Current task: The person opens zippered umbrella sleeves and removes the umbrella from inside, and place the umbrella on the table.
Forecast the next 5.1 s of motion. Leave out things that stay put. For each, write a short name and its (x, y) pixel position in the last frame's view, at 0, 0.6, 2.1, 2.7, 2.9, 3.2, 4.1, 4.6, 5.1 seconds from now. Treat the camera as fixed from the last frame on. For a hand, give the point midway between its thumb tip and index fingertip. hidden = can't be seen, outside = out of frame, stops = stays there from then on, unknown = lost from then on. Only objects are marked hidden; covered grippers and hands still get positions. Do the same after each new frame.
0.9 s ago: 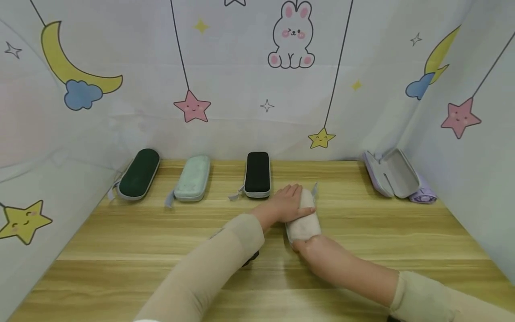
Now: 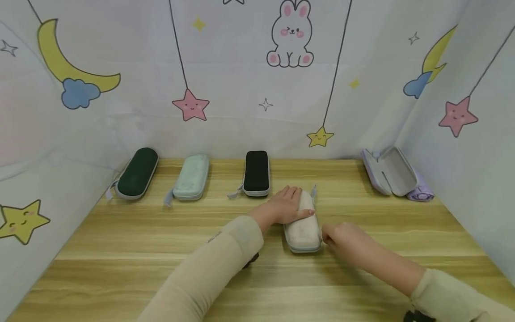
left hand: (301, 198) (301, 198) (300, 200) (283, 202) (278, 210) (277, 214) (278, 219) stops
right hand: (319, 238) (314, 227) (311, 205) (296, 228) (288, 236) (283, 238) (298, 225) (292, 218) (289, 213)

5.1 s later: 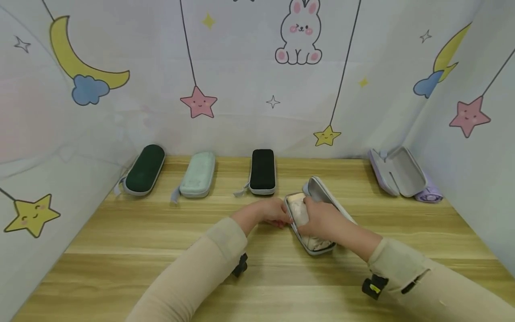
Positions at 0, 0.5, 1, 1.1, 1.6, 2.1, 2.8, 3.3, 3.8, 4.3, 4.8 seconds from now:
cream zippered umbrella case: (318, 217) (315, 216) (307, 214) (308, 213) (316, 213) (316, 214) (317, 212) (321, 207) (323, 191) (325, 180) (322, 172)
cream folded umbrella: (307, 221) (310, 212) (327, 191) (335, 189) (352, 196) (351, 214) (348, 213) (350, 205) (350, 190) (348, 178) (345, 169)
left hand: (284, 221) (284, 214) (279, 208) (279, 209) (287, 224) (286, 226) (314, 237) (321, 235) (326, 217) (328, 201) (326, 192)
right hand: (296, 212) (299, 203) (320, 184) (327, 182) (345, 187) (341, 203) (344, 224) (342, 221) (342, 203) (339, 192) (336, 182)

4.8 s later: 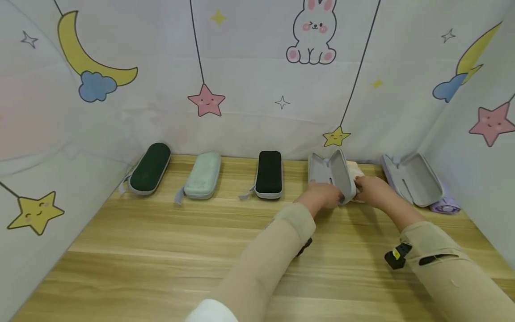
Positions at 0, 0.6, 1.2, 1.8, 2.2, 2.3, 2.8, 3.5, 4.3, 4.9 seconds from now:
black zippered umbrella case: (269, 174) (269, 174) (269, 174) (269, 174) (269, 174) (269, 174) (269, 178) (269, 190) (271, 196) (271, 195)
left hand: (334, 199) (329, 189) (299, 187) (266, 194) (251, 198) (249, 199) (244, 197) (242, 209) (238, 206) (235, 204)
right hand: (346, 189) (344, 179) (308, 182) (277, 186) (264, 182) (262, 181) (259, 186) (258, 197) (261, 196) (255, 195)

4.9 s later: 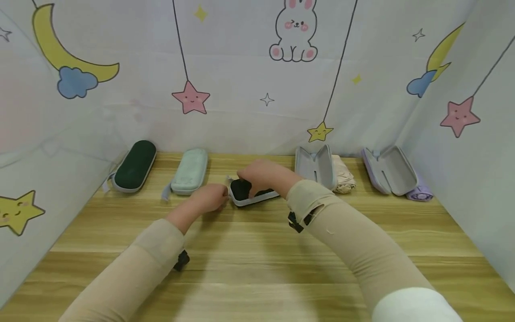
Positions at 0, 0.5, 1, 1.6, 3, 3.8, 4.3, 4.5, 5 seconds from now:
black zippered umbrella case: (257, 190) (264, 197) (265, 205) (260, 208) (255, 201) stops
left hand: (223, 199) (227, 198) (232, 199) (234, 216) (228, 204) (254, 175) (257, 181) stops
right hand: (242, 190) (241, 185) (240, 183) (243, 187) (245, 188) (236, 227) (232, 233) (232, 234) (235, 241)

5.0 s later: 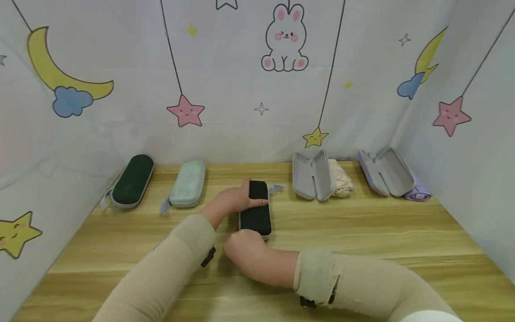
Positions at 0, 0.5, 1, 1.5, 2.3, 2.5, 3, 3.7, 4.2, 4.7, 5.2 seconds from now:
black zippered umbrella case: (255, 209) (255, 210) (255, 211) (254, 212) (255, 214) (255, 214) (256, 215) (255, 214) (255, 213) (259, 212) (268, 215)
left hand: (253, 188) (251, 188) (250, 189) (249, 189) (250, 191) (250, 191) (251, 193) (241, 189) (231, 214) (232, 218) (239, 223)
right hand: (235, 250) (232, 247) (251, 248) (271, 236) (270, 205) (270, 202) (269, 202) (254, 221) (238, 234) (249, 229) (249, 207)

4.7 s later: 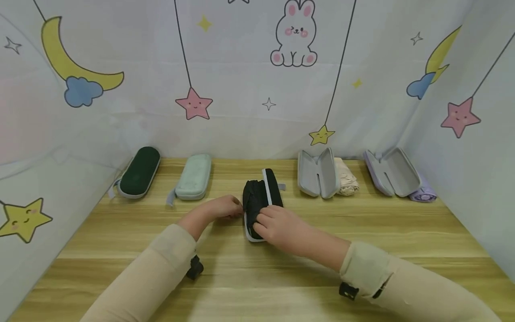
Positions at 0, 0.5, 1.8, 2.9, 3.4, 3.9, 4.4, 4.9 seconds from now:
black zippered umbrella case: (263, 207) (273, 211) (269, 213) (238, 206) (234, 206) (233, 202) (235, 191) (238, 175)
black folded umbrella: (254, 206) (262, 211) (264, 197) (280, 197) (272, 205) (266, 205) (265, 194) (264, 177)
left hand: (236, 212) (243, 218) (238, 215) (215, 202) (240, 226) (237, 224) (237, 214) (240, 196)
right hand: (253, 223) (254, 202) (252, 178) (270, 177) (264, 187) (258, 207) (259, 201) (259, 183)

